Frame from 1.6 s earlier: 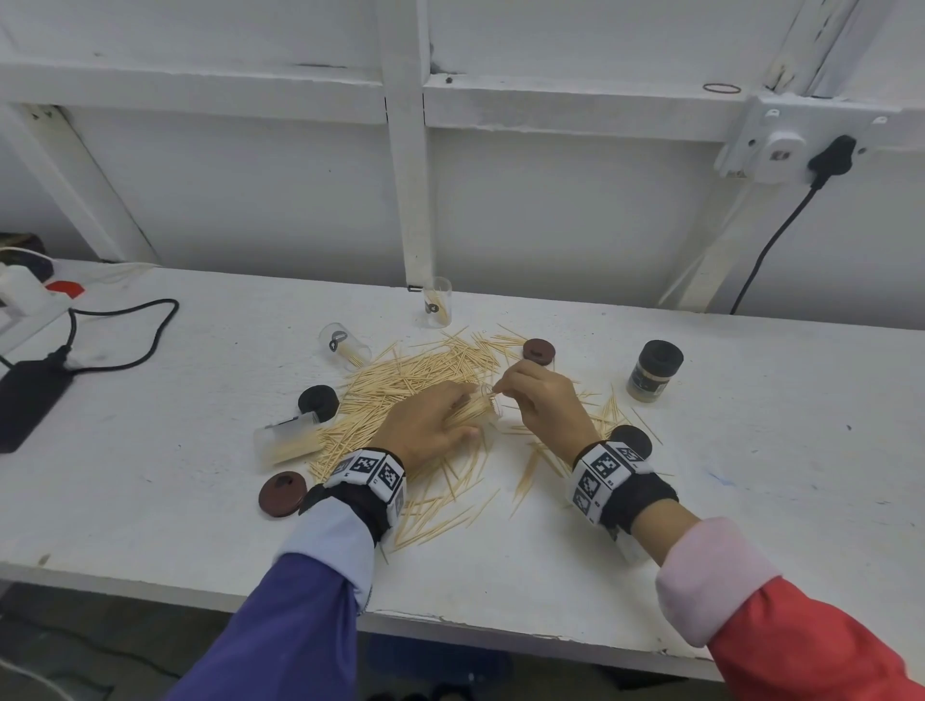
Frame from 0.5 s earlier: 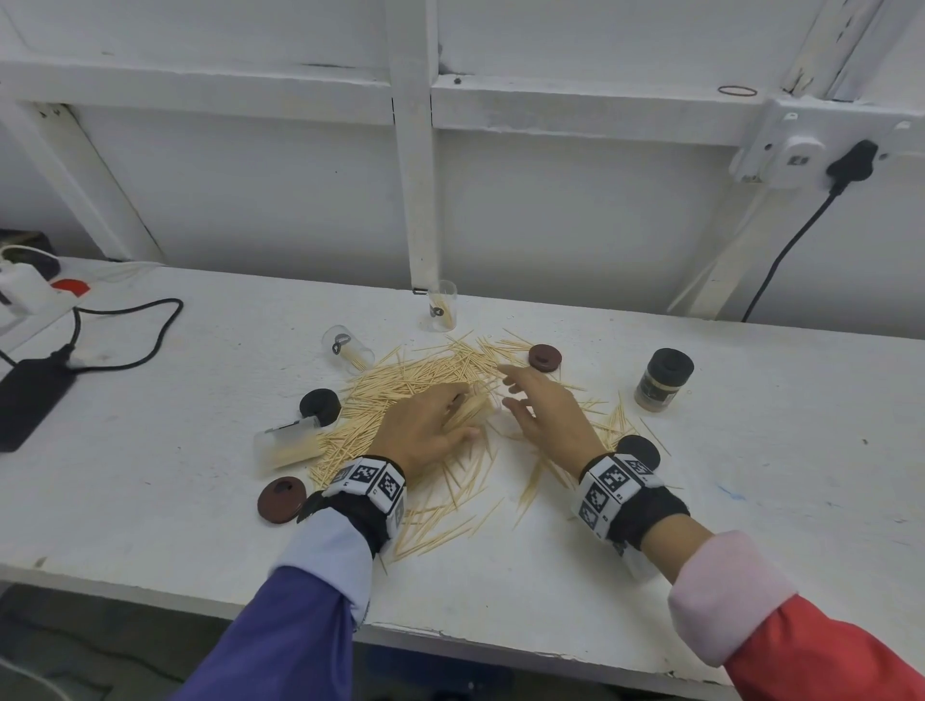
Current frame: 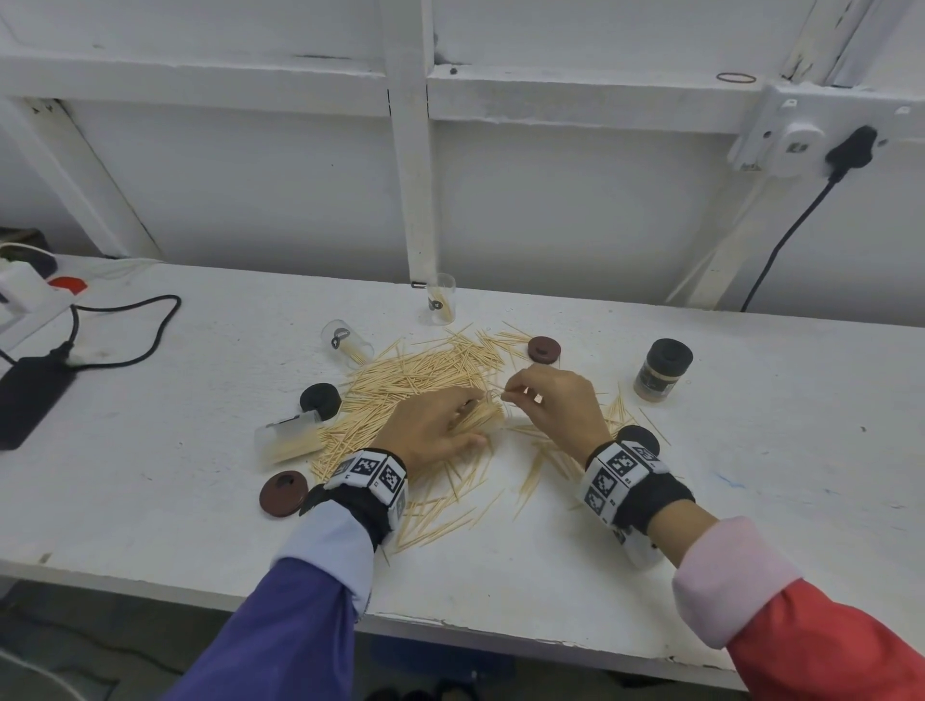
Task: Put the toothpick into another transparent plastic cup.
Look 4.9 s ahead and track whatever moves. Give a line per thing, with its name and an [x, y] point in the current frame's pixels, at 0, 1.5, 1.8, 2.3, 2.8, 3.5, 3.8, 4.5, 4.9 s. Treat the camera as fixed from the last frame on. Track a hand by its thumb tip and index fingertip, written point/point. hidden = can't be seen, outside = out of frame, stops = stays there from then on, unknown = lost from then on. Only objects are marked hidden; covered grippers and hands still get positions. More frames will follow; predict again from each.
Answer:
small bunch of toothpicks: [532, 474] [526, 455] [518, 452] [522, 452] [535, 429] [505, 398] [510, 382] [502, 394] [503, 396]
left hand: [495, 437]/[481, 390] [489, 429]/[480, 384] [499, 434]/[483, 384] [492, 433]/[483, 385] [486, 419]/[475, 375] [491, 430]/[489, 382] stops
right hand: [504, 393]/[508, 394] [549, 455]/[539, 445] [551, 441]/[549, 452] [557, 444]/[553, 452] [548, 423]/[543, 427] [523, 389]/[515, 391] [505, 392]/[511, 375] [524, 398]/[507, 389] [518, 418]/[501, 387]

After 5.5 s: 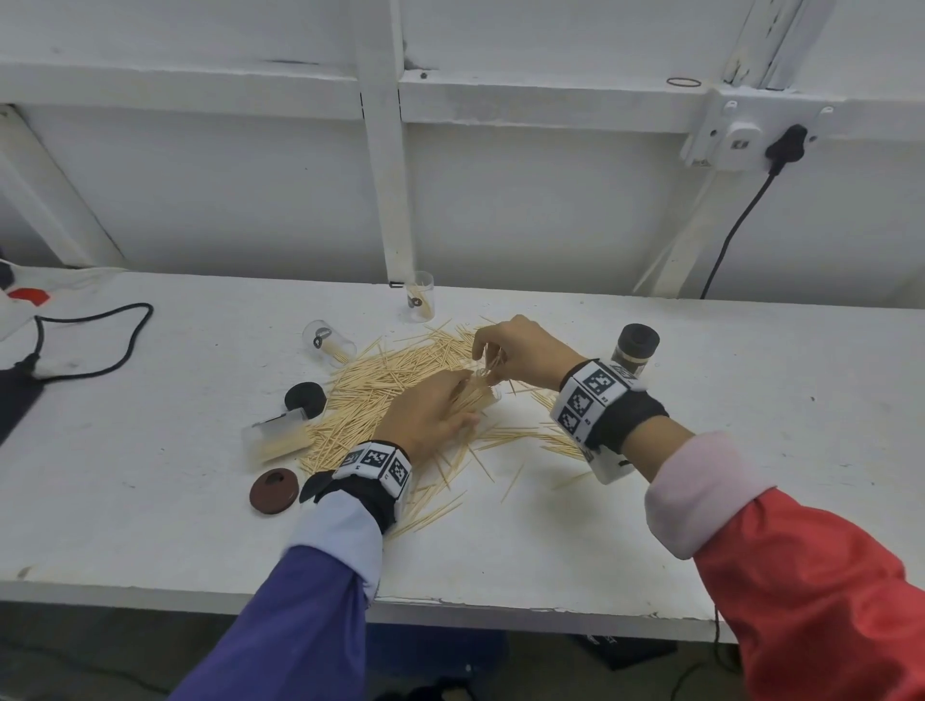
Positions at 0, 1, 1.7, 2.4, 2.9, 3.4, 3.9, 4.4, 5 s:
left hand: [481, 413]/[467, 366] [481, 411]/[470, 367] [470, 399]/[456, 358] [476, 404]/[462, 362] [467, 403]/[462, 357] [457, 408]/[455, 349] [452, 405]/[466, 368] [457, 407]/[463, 371] [459, 409]/[460, 375]
right hand: [487, 381]/[478, 359] [480, 355]/[480, 346] [491, 376]/[472, 346] [482, 361]/[479, 354] [472, 386]/[472, 362] [473, 406]/[477, 372] [481, 391]/[474, 368] [517, 436]/[509, 425] [517, 426]/[517, 429]

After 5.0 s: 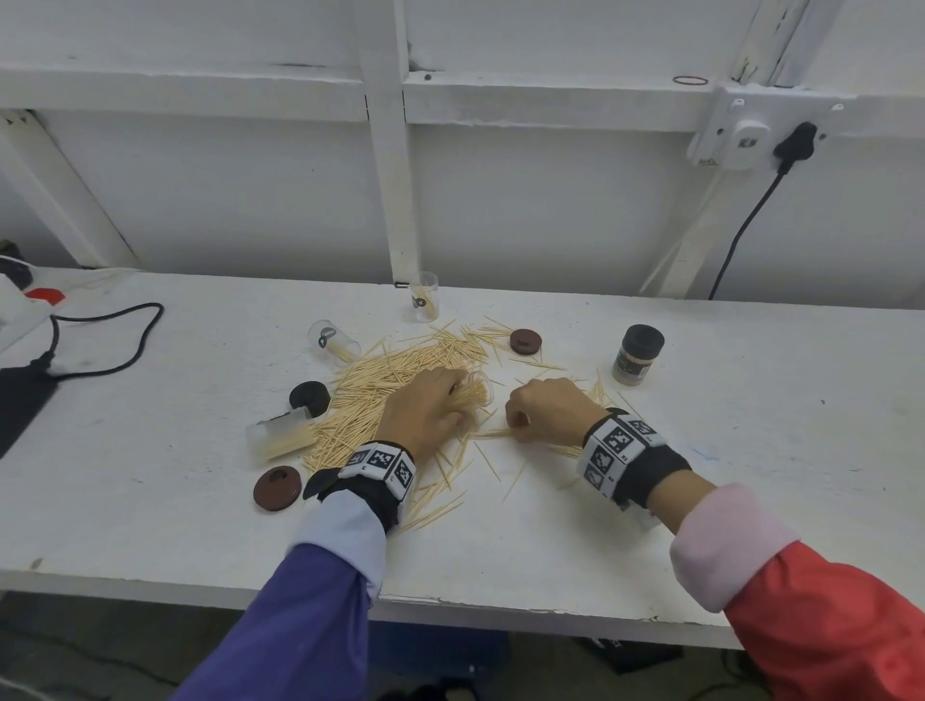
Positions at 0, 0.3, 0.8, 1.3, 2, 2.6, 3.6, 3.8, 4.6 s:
small bunch of toothpicks: [497, 432] [503, 387] [472, 369] hidden hidden hidden hidden hidden hidden
thick bunch of toothpicks: hidden [561, 424] [561, 424] [561, 424] [561, 424] [547, 434] [534, 396] [528, 382] [479, 338]
left hand: [461, 409]/[463, 376] [461, 404]/[460, 370] [472, 405]/[463, 375] [478, 397]/[454, 362] [478, 400]/[457, 367] [477, 403]/[457, 373] stops
right hand: [519, 427]/[519, 429] [522, 391]/[526, 397] [478, 365]/[477, 366] [511, 345]/[510, 342] [556, 459]/[538, 409] [560, 439]/[538, 420] [529, 410]/[531, 406] [517, 393]/[518, 388] [477, 340]/[477, 336]

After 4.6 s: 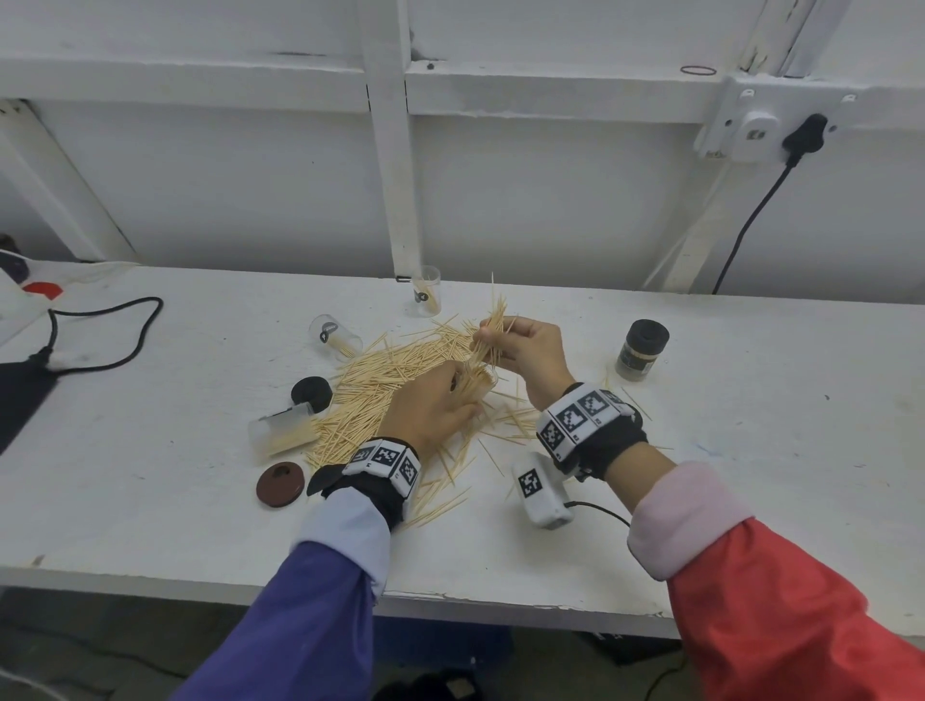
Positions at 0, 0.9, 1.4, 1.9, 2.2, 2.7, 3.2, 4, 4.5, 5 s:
thick bunch of toothpicks: [488, 335] [492, 365] [500, 364] [486, 359] [482, 358] [483, 364] [484, 363] [476, 365] stops
left hand: [479, 404]/[465, 374] [484, 405]/[465, 372] [494, 424]/[478, 391] [484, 404]/[466, 374] [484, 400]/[465, 369] [487, 406]/[469, 374] [492, 406]/[470, 374] [483, 402]/[466, 368] [478, 403]/[467, 350] [488, 401]/[472, 363]
right hand: [481, 336]/[481, 331] [500, 323]/[492, 326] [515, 306]/[494, 316] [500, 315]/[482, 323] [494, 318]/[478, 323] [485, 330]/[469, 334] [489, 329]/[465, 343] [475, 334]/[457, 349] [475, 331]/[460, 359] [487, 329]/[452, 343]

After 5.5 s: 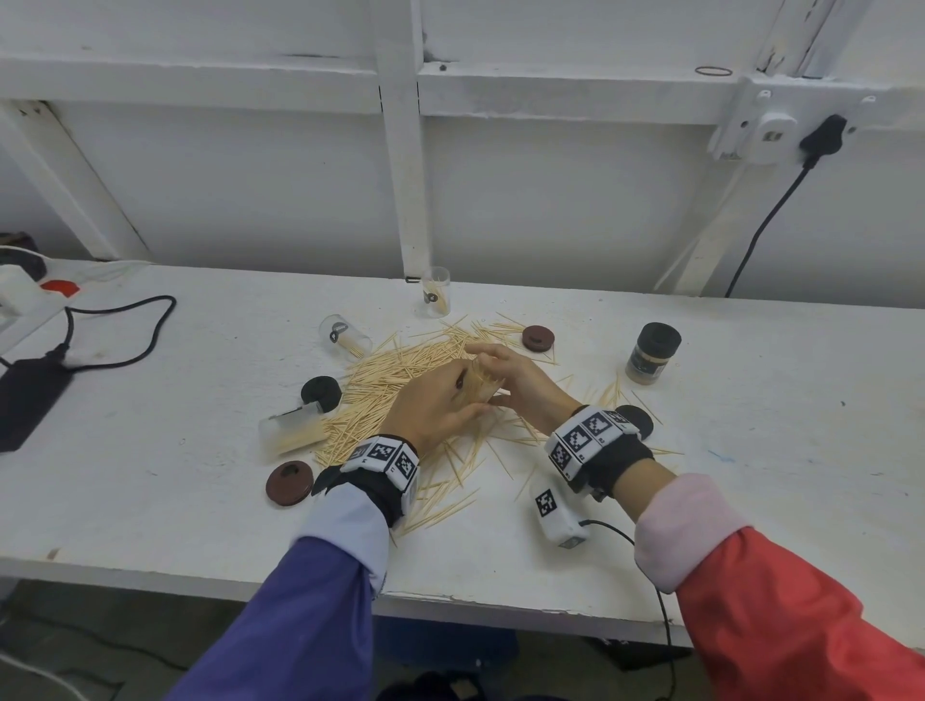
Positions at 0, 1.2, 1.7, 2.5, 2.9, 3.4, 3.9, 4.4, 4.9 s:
small bunch of toothpicks: hidden hidden hidden [515, 421] [517, 428] [514, 400] [512, 378] [492, 365] [502, 352]
left hand: [496, 404]/[475, 377] [482, 405]/[478, 364] [476, 402]/[464, 341] [481, 400]/[468, 363] [484, 407]/[472, 369] [479, 406]/[470, 370] [480, 408]/[474, 372] [501, 409]/[482, 388] [495, 398]/[472, 384]
right hand: [479, 353]/[462, 347] [481, 370]/[474, 354] [482, 382]/[487, 350] [530, 444]/[534, 423] [543, 428]/[540, 429] [531, 394]/[537, 404] [535, 381]/[541, 394] [494, 358]/[491, 358] [496, 359]/[494, 351]

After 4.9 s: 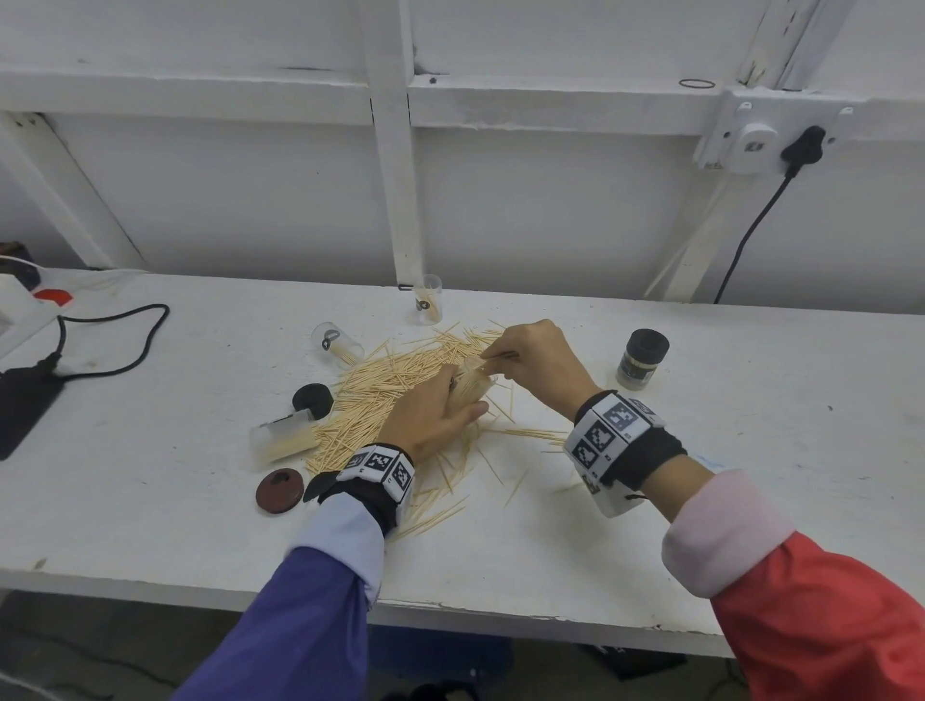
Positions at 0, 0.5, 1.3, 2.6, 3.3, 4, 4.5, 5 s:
small bunch of toothpicks: [491, 358] [491, 359] [471, 366] hidden hidden hidden hidden hidden
small bunch of toothpicks: [526, 432] [526, 432] [526, 432] [526, 432] [519, 440] [487, 386] [486, 382] [503, 384]
right hand: [486, 366]/[484, 358] [481, 375]/[487, 365] [486, 364]/[467, 350] [531, 447]/[525, 415] [537, 428]/[533, 434] [505, 375]/[499, 379] [493, 378]/[492, 379] [487, 373]/[488, 375]

